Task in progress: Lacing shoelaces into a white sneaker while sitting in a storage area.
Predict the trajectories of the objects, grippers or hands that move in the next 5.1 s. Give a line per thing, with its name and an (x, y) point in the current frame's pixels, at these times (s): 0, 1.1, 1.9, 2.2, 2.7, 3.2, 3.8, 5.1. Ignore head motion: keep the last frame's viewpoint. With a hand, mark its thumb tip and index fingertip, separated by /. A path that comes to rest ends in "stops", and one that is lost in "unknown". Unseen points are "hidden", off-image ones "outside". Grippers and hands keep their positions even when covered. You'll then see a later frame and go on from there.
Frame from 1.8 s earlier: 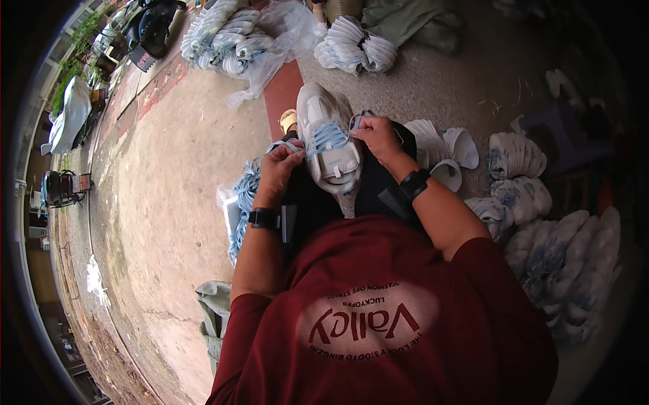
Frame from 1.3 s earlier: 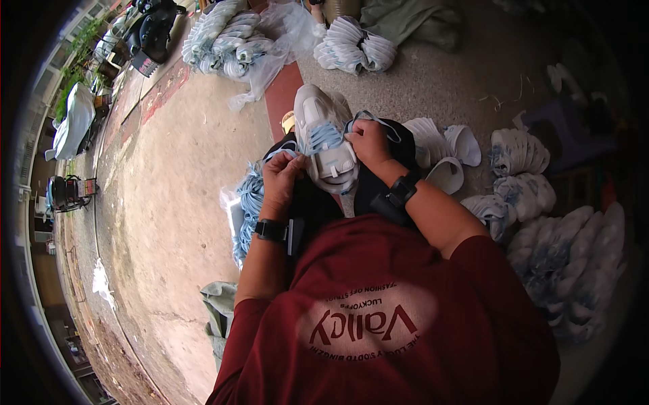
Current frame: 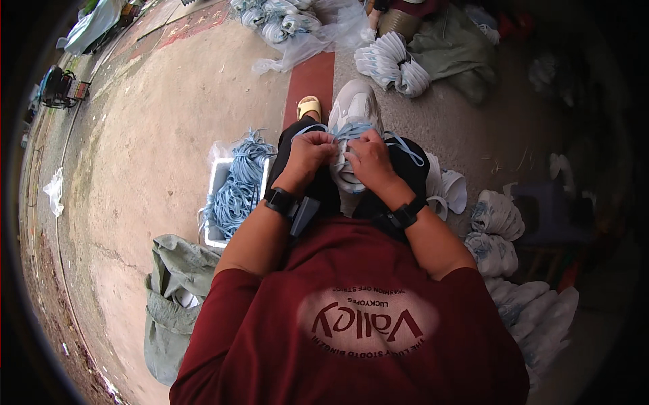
white sneaker upper: (354, 132) (353, 127) (345, 129) (346, 129) (345, 129) (361, 135) (355, 135) (372, 138)
light blue shoelace: (352, 132) (352, 128) (333, 128) (330, 128) (321, 121) (332, 129) stops
dark blue cloth apron: hidden hidden (472, 373) (472, 373) (465, 369) (469, 371) (465, 367) (513, 188)
phone with orange case: hidden hidden (475, 375) (475, 375) (468, 384) (469, 391) outside (579, 202)
left hand: (335, 143)/(334, 143) (334, 149)/(331, 147) (317, 138)/(307, 132) (313, 135)/(304, 129) (302, 130)/(295, 117) (310, 137)/(303, 128) (307, 137)/(299, 126) (313, 138)/(305, 131)
right hand: (350, 153)/(349, 147) (338, 146)/(338, 145) (468, 261)/(470, 261) (467, 323)/(475, 323) (469, 367)/(465, 380) (467, 378)/(462, 389) (451, 397)/(443, 400) (560, 191)/(573, 170)

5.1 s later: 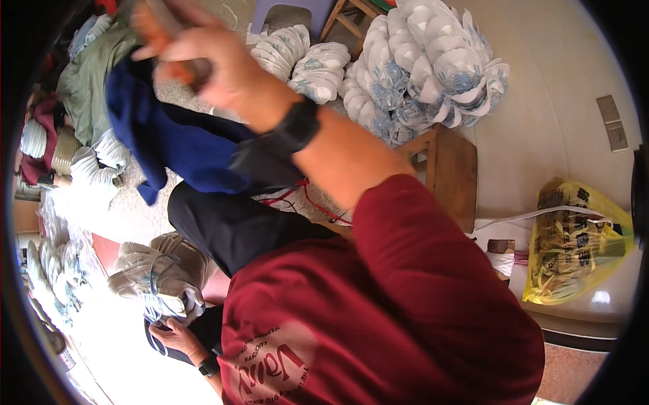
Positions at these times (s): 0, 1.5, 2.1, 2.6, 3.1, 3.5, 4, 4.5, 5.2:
white sneaker upper: (152, 283) (157, 288) (160, 293) (138, 302) stops
light blue shoelace: (154, 302) (156, 299) (162, 306) (144, 335) stops
dark blue cloth apron: (182, 137) (223, 164) (208, 161) (141, 167) (130, 181) (115, 182) (162, 196) (202, 221) (194, 227)
left hand: (164, 320)/(159, 323) (171, 325)/(165, 326) (180, 332)/(168, 332) (141, 335)/(140, 337) (120, 200)/(112, 186) (118, 189)/(104, 178) (142, 231)/(146, 231) (221, 256)/(218, 247) (227, 305)/(227, 300)
right hand: (186, 50)/(171, 7) (288, 138)/(286, 132) (234, 141)/(237, 136) (141, 104)/(136, 109) (115, 101)/(106, 101) (99, 118)/(87, 117) (220, 130)/(213, 131) (222, 168)/(222, 160) (155, 206)/(163, 195)

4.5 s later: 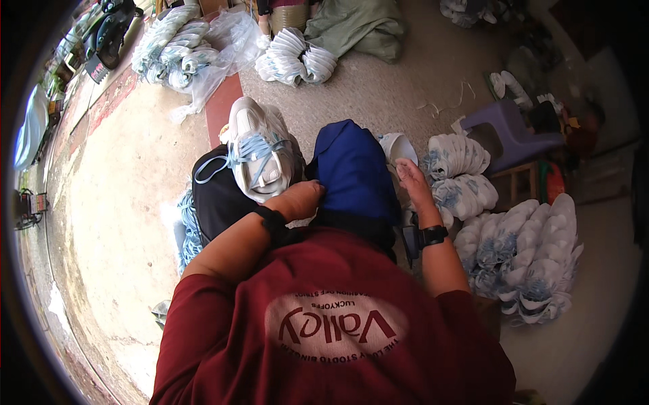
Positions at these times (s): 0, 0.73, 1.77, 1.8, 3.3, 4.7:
white sneaker upper: (258, 150) (258, 150) (253, 134) (254, 134) (257, 145) (262, 145)
light blue shoelace: (251, 150) (251, 150) (231, 138) (232, 138) (247, 142) (251, 145)
dark blue cloth apron: (353, 172) (337, 168) (313, 173) stops
left hand: (316, 202)/(321, 197) (297, 225)/(298, 223) (248, 158)/(248, 151) (248, 158)/(247, 152) (233, 170)/(231, 169) (248, 156)/(247, 157)
right hand: (395, 168)/(392, 165) (327, 125)/(333, 129) (258, 154)/(261, 154) (257, 154)/(260, 154) (303, 159)/(314, 143) (290, 141)/(289, 142)

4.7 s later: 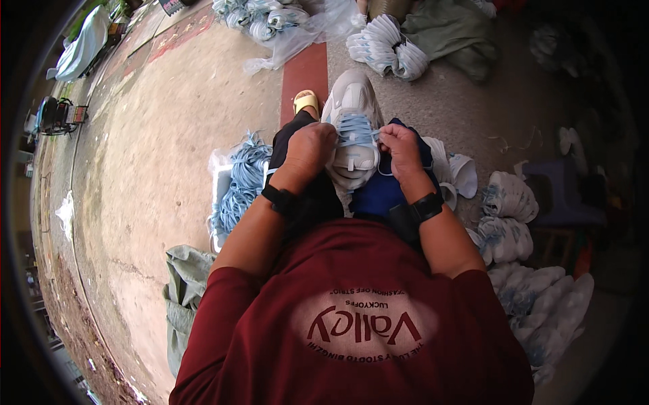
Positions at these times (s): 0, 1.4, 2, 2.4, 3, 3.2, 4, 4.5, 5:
white sneaker upper: (352, 130) (351, 130) (351, 130) (351, 130) (351, 130) (347, 129) (360, 125) (351, 116) (341, 119)
light blue shoelace: (354, 131) (352, 130) (349, 130) (348, 128) (340, 128) (335, 126) (341, 125) (336, 120) (326, 123)
left hand: (334, 136)/(331, 136) (213, 162)/(214, 162) (222, 170)/(223, 174) (327, 144)/(325, 151) (317, 139)/(316, 143) (315, 140)/(315, 146) (355, 154)/(351, 159) (351, 141)/(348, 142) (353, 144)/(348, 146)
right hand: (380, 135)/(378, 135) (501, 165)/(502, 164) (470, 185)/(472, 187) (379, 139)/(386, 146) (369, 142)/(377, 142) (367, 139)/(366, 139) (370, 137)/(373, 142) (359, 149)/(362, 144) (352, 150)/(355, 153)

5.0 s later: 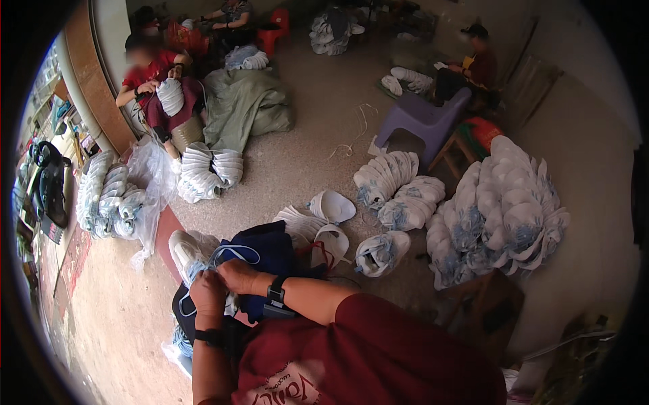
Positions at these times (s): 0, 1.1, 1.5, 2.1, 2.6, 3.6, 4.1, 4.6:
white sneaker upper: (197, 265) (206, 264) (208, 258) (204, 260) (201, 260) (209, 263) stops
left hand: (217, 275)/(216, 278) (202, 285)/(200, 283) (203, 278)/(201, 277) (199, 287)/(199, 294) (198, 292)/(200, 291) (209, 290)/(207, 292) (173, 340)/(173, 339) (172, 352)/(170, 354)
right hand: (220, 279)/(226, 278) (220, 289)/(216, 285) (219, 284)/(212, 277) (211, 290)/(211, 287) (203, 292)/(207, 290) (257, 251)/(266, 259) (296, 236)/(293, 231) (316, 222)/(316, 222)

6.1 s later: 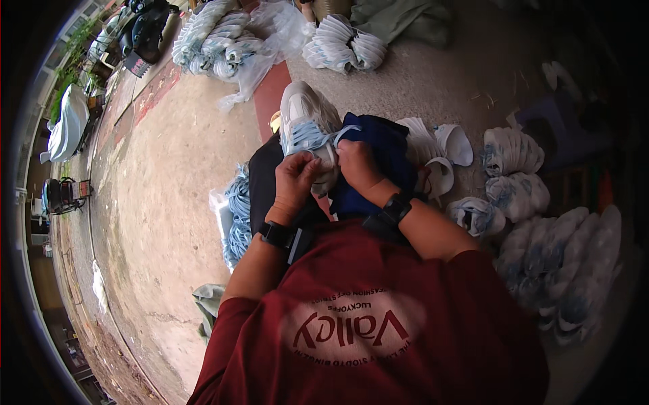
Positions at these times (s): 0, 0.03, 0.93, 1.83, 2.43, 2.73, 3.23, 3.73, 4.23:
left hand: (318, 162)/(316, 163) (318, 161)/(316, 162) (325, 149)/(323, 147) (326, 165)/(323, 161) (294, 166)/(295, 169) (298, 160)/(299, 159) (297, 156)/(295, 153) (302, 156)/(298, 154) (298, 160)/(293, 152)
right hand: (337, 149)/(341, 154) (337, 150)/(340, 154) (335, 148)/(337, 148) (344, 143)/(349, 146) (313, 165)/(310, 161) (315, 164)/(309, 154) (315, 163)/(308, 151) (314, 157)/(309, 153) (309, 158)/(310, 158)

